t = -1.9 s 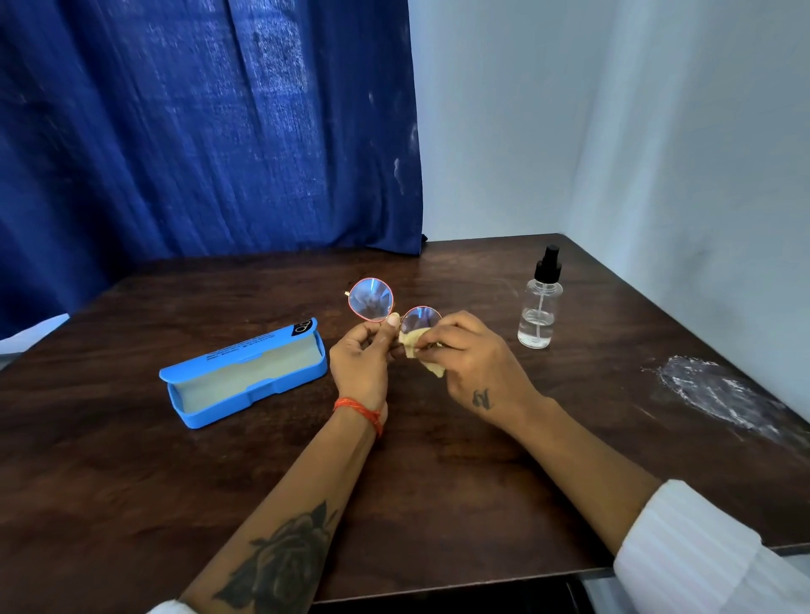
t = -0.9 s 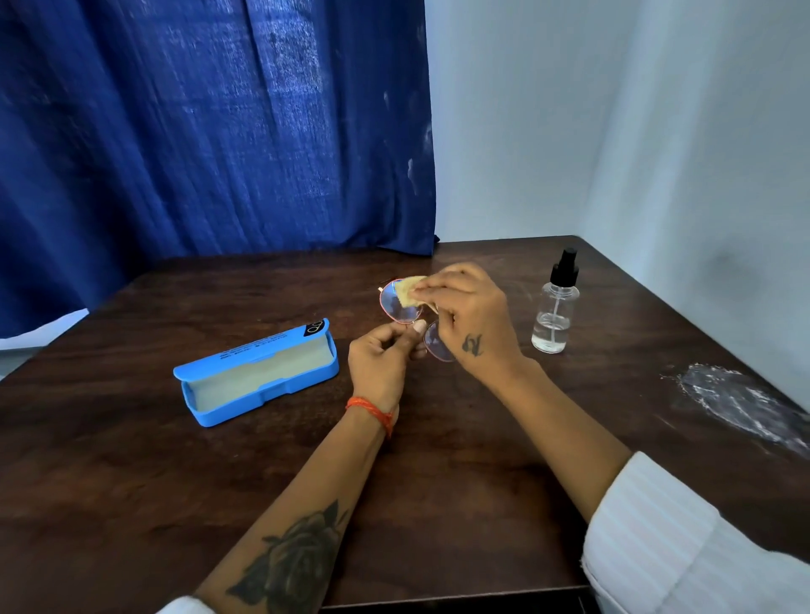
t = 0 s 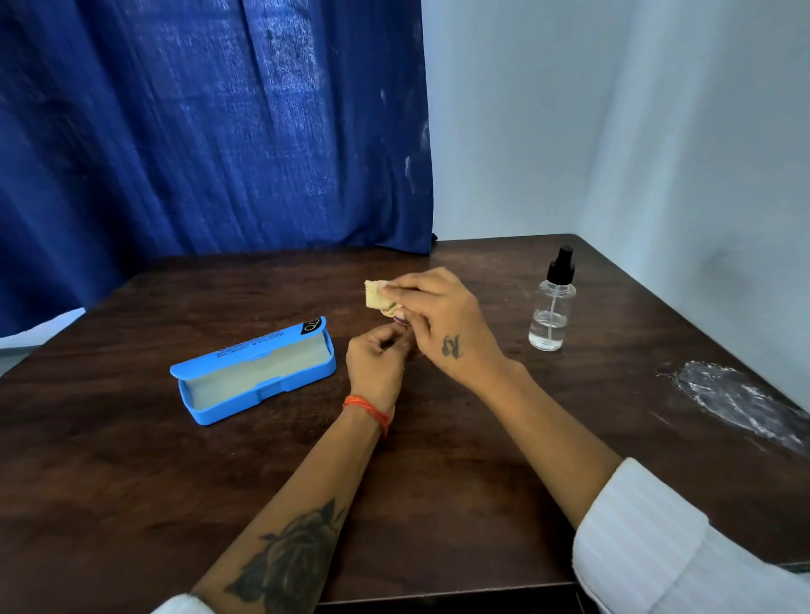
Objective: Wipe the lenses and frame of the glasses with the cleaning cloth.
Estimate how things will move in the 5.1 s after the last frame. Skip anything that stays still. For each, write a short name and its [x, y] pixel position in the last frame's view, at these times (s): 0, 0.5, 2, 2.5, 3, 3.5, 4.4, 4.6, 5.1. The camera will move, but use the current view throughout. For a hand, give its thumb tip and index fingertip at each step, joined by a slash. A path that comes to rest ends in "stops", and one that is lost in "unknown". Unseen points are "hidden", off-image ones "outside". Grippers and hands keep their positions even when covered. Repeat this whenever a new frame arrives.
round pink-rimmed glasses: [404, 318] [419, 322] [414, 316] [398, 292] [409, 316] [422, 320] [411, 314] [404, 306] [395, 300]
yellow cleaning cloth: [382, 296] [413, 293] [400, 312] [386, 314] [392, 288] [426, 287] [426, 298] [417, 316] [473, 310]
left hand: [413, 333]/[425, 334] [421, 326]/[426, 330] [419, 326]/[424, 327] [413, 330]/[418, 324] [418, 325]/[428, 332] [420, 325]/[428, 329] [407, 321]/[409, 316] [402, 325]/[407, 309] [394, 309]/[399, 303]
right hand: [408, 307]/[390, 286] [439, 291]/[417, 288] [425, 305]/[411, 298] [414, 318]/[395, 312] [414, 291]/[399, 277] [450, 275]/[423, 270] [431, 304]/[423, 288] [426, 322]/[414, 310] [467, 314]/[472, 306]

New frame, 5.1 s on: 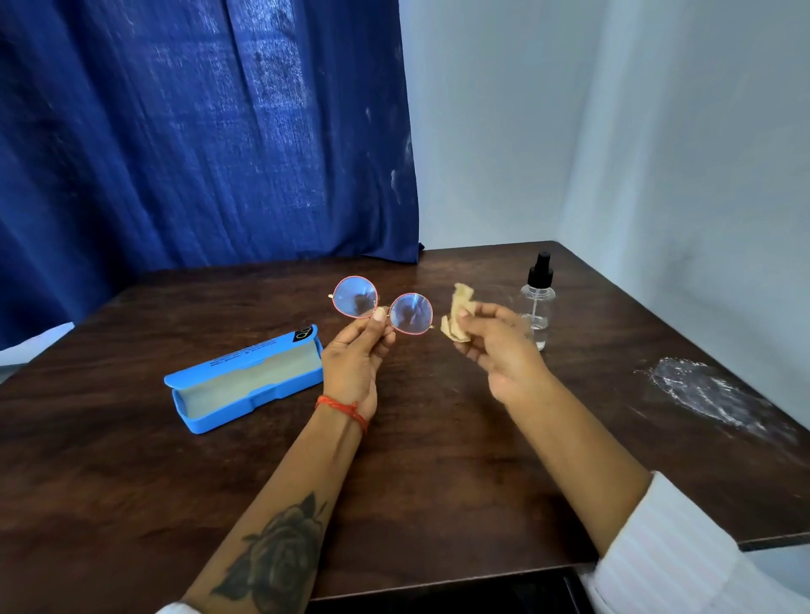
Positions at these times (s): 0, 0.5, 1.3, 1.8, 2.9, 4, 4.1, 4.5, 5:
round pink-rimmed glasses: [383, 306] [386, 305] [391, 309] [396, 317] [402, 333] [391, 326] [390, 325] [390, 323] [397, 321]
yellow cleaning cloth: [458, 314] [412, 332] [441, 344] [449, 349] [414, 253] [465, 323] [456, 365] [442, 401] [442, 401]
left hand: [383, 315]/[388, 309] [385, 315]/[390, 308] [383, 313]/[394, 308] [388, 320]/[401, 317] [397, 333]/[412, 337] [385, 327]/[398, 324] [384, 326]/[398, 322] [388, 325]/[401, 324] [384, 320]/[389, 307]
right hand: [453, 318]/[457, 310] [403, 346]/[396, 332] [437, 356]/[430, 329] [469, 364]/[465, 346] [422, 269]/[411, 235] [471, 336]/[462, 315] [463, 375]/[448, 353] [452, 387]/[440, 372] [443, 326]/[440, 318]

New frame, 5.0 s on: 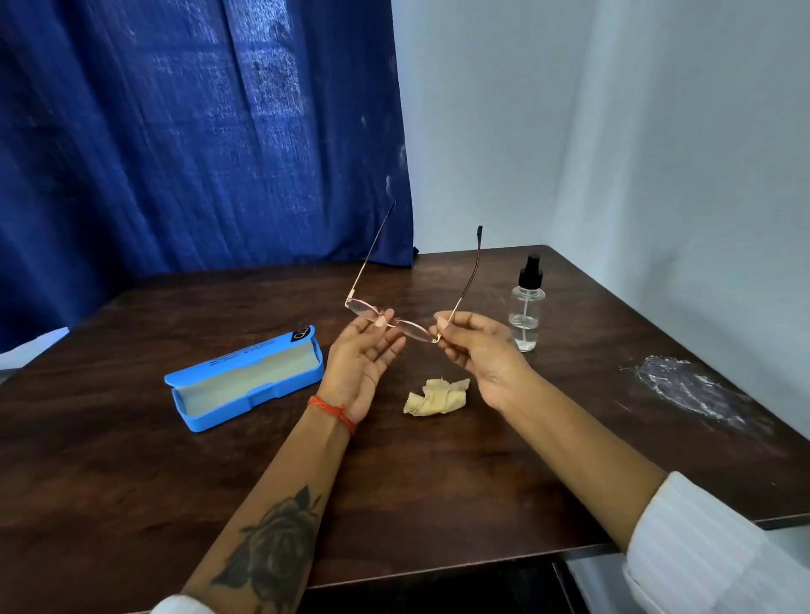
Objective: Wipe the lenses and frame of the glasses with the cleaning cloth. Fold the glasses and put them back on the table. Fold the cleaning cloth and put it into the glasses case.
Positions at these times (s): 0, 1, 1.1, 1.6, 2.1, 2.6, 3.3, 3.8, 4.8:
round pink-rimmed glasses: [392, 320] [432, 342] [432, 340] [431, 332] [435, 356] [406, 370] stops
yellow cleaning cloth: [437, 398] [437, 398] [437, 398] [437, 398] [437, 398] [435, 400] [427, 377] [406, 393] [394, 430]
left hand: [380, 320]/[385, 307] [371, 336]/[390, 328] [368, 338]/[384, 334] [382, 346]/[389, 340] [377, 381]/[396, 365] [411, 373]/[413, 362] [422, 379]/[432, 370] [367, 419]/[364, 414] [379, 384]/[397, 372]
right hand: [437, 325]/[434, 317] [464, 334]/[458, 324] [466, 331]/[452, 323] [464, 337]/[461, 333] [473, 357]/[472, 366] [438, 391]/[439, 380] [431, 320]/[437, 321] [449, 362]/[448, 360] [420, 404]/[431, 395]

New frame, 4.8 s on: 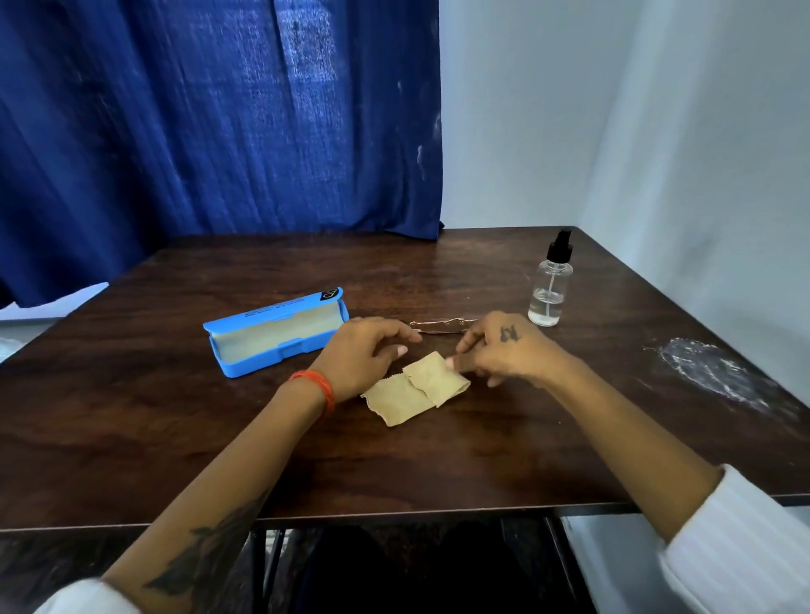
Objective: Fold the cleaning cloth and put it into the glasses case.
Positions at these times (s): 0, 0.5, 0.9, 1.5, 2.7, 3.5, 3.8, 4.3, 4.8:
yellow cleaning cloth: [416, 387] [431, 377] [430, 392] [438, 376] [412, 369] [343, 364] [341, 350] [313, 316] [277, 328]
left hand: [404, 344]/[421, 334] [420, 357]/[423, 346] [396, 377]/[417, 380] [414, 368]/[422, 361] [424, 379]/[411, 339] [334, 358]/[333, 344] [328, 344]/[320, 321] [260, 323]/[254, 288] [233, 286]/[238, 301]
right hand: [442, 366]/[453, 359] [446, 347]/[433, 343] [452, 387]/[433, 386] [458, 365]/[443, 360] [420, 349]/[419, 342] [340, 381]/[328, 363] [345, 353]/[337, 334] [319, 312]/[315, 301] [280, 322]/[278, 313]

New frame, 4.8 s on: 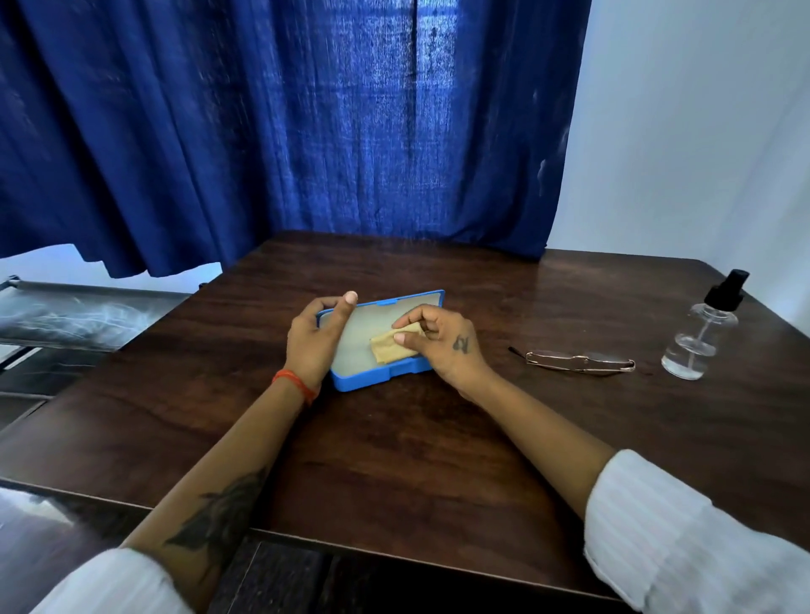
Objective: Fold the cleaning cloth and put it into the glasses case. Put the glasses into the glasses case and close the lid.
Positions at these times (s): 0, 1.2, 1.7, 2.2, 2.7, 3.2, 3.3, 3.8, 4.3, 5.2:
round pink-rimmed glasses: [577, 363] [574, 362] [577, 361] [528, 325] [410, 335] [384, 351] [386, 352] [382, 353] [396, 349] hidden
blue glasses case: [383, 339] [390, 344] [389, 345] [391, 345] [394, 349] [384, 348] [385, 348] [383, 348] [394, 350] [392, 355]
left hand: [353, 292]/[354, 307] [357, 305]/[352, 310] [360, 307]/[353, 312] [357, 307]/[353, 313] [354, 303]/[353, 313] [353, 303]/[353, 313] [354, 303]/[353, 313] [356, 304]/[355, 314] [372, 324]/[372, 322] [389, 378]/[380, 334]
right hand: [393, 334]/[394, 326] [582, 338]/[590, 374] [583, 344]/[577, 361] [527, 320]/[528, 317] [417, 322]/[412, 321] [398, 333]/[388, 334] [400, 337]/[387, 337] [396, 333]/[385, 335] [428, 292]/[420, 287] [418, 369]/[415, 319]

